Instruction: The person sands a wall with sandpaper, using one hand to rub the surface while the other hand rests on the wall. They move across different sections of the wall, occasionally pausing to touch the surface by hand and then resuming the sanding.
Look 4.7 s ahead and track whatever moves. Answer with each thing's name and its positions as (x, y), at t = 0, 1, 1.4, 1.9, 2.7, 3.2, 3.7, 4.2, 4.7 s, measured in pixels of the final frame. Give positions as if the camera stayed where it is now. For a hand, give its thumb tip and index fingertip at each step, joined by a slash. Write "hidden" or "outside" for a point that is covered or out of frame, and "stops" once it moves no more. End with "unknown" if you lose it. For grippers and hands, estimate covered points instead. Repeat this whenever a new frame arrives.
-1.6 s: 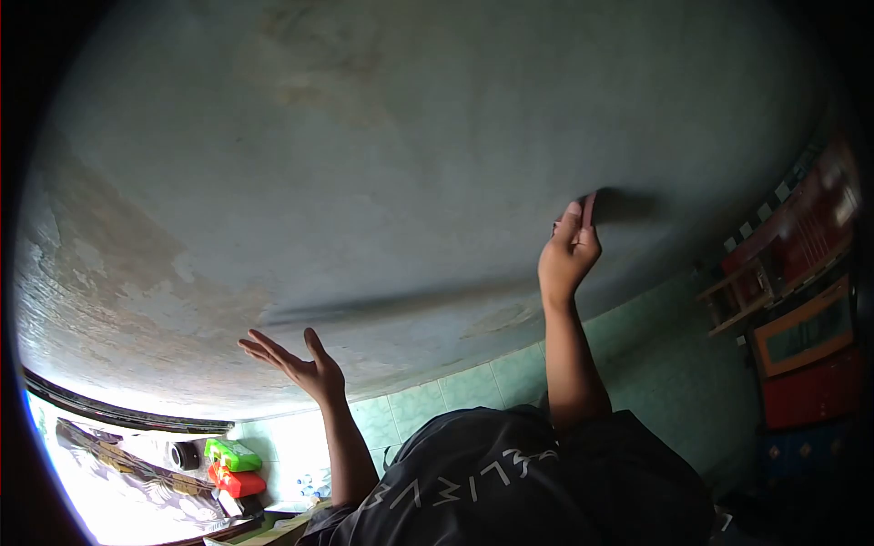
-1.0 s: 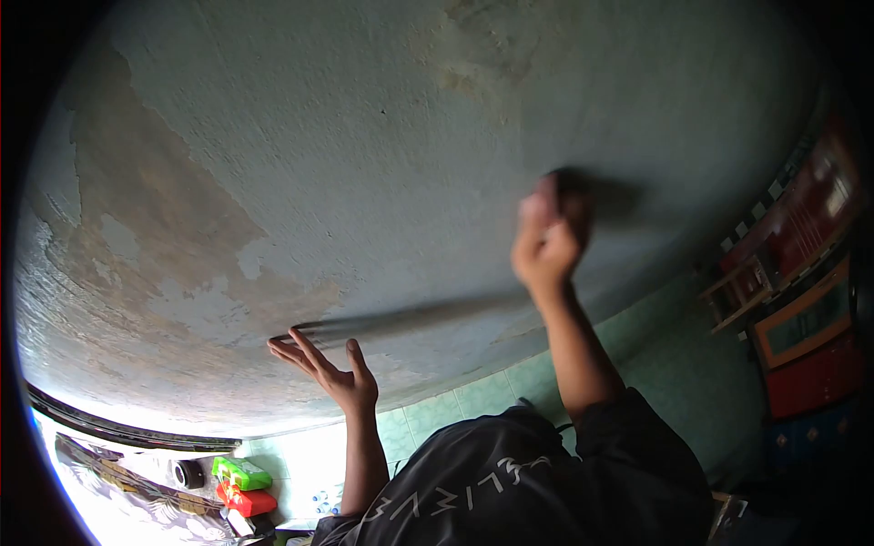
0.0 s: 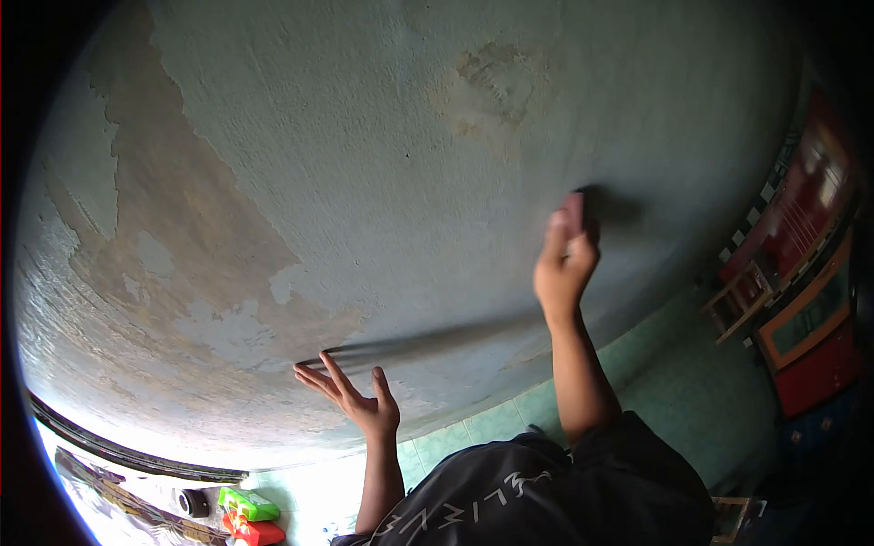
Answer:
folded reddish-brown sandpaper: (574, 212) (477, 83) (448, 163) (599, 269) (738, 279) (743, 155) (755, 75) (761, 80) (768, 110)
right hand: (529, 226)/(531, 233) (465, 109)/(503, 138) (461, 170)/(482, 188) (585, 268)/(587, 265) (738, 283)/(736, 276) (735, 164)/(747, 149) (745, 79)/(751, 67) (755, 82)/(757, 70) (751, 103)/(756, 90)

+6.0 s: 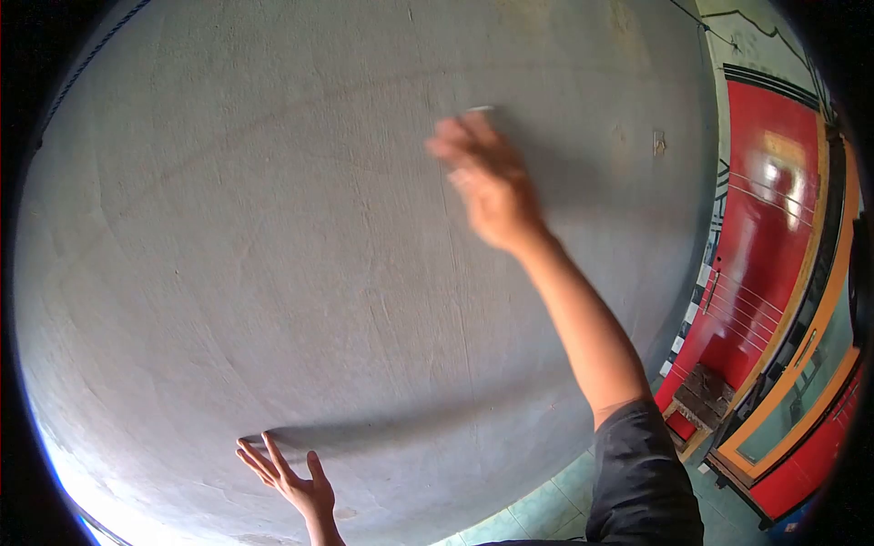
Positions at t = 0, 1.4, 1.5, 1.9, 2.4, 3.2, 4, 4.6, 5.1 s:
folded reddish-brown sandpaper: (471, 134) (335, 417) (362, 406) (399, 404) (415, 420) (591, 273) (516, 370) (386, 415) (442, 359)
left hand: (307, 450)/(264, 434) (235, 477)/(196, 464) (231, 478)/(192, 465) (226, 483)/(183, 471) (247, 487)/(203, 473) (379, 434)/(319, 425) (384, 445)/(326, 420) (249, 490)/(203, 465) (224, 485)/(184, 472)
right hand: (459, 172)/(442, 148) (333, 426)/(341, 432) (348, 419)/(352, 420) (377, 416)/(380, 412) (410, 427)/(415, 426) (584, 289)/(584, 284) (512, 382)/(521, 359) (377, 429)/(383, 429) (417, 378)/(419, 382)

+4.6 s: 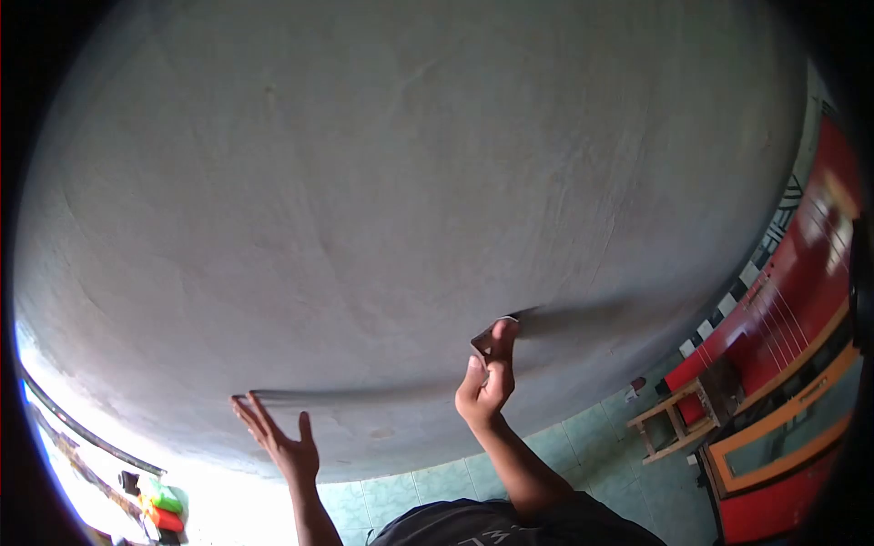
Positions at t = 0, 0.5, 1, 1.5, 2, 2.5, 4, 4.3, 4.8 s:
folded reddish-brown sandpaper: (488, 341) (565, 292) (481, 319) (466, 371) (518, 269) (561, 201) (549, 234) (547, 242) (560, 191)
left hand: (300, 414)/(251, 391) (269, 408)/(223, 396) unknown
right hand: (476, 356)/(481, 356) (534, 307)/(531, 310) (469, 342)/(474, 340) (454, 382)/(470, 364) (512, 282)/(514, 288) (570, 219)/(581, 236) (554, 237)/(571, 233) (558, 246)/(570, 239) (559, 244)/(573, 239)

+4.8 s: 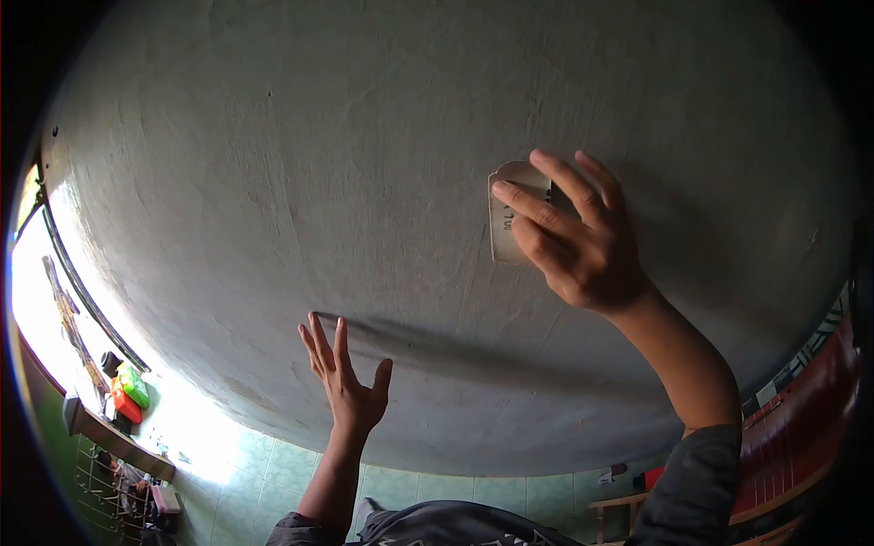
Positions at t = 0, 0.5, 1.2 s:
folded reddish-brown sandpaper: (516, 214) (512, 214) (487, 248)
right hand: (501, 264)/(517, 264) (503, 251)/(518, 243) (494, 256)/(508, 251)

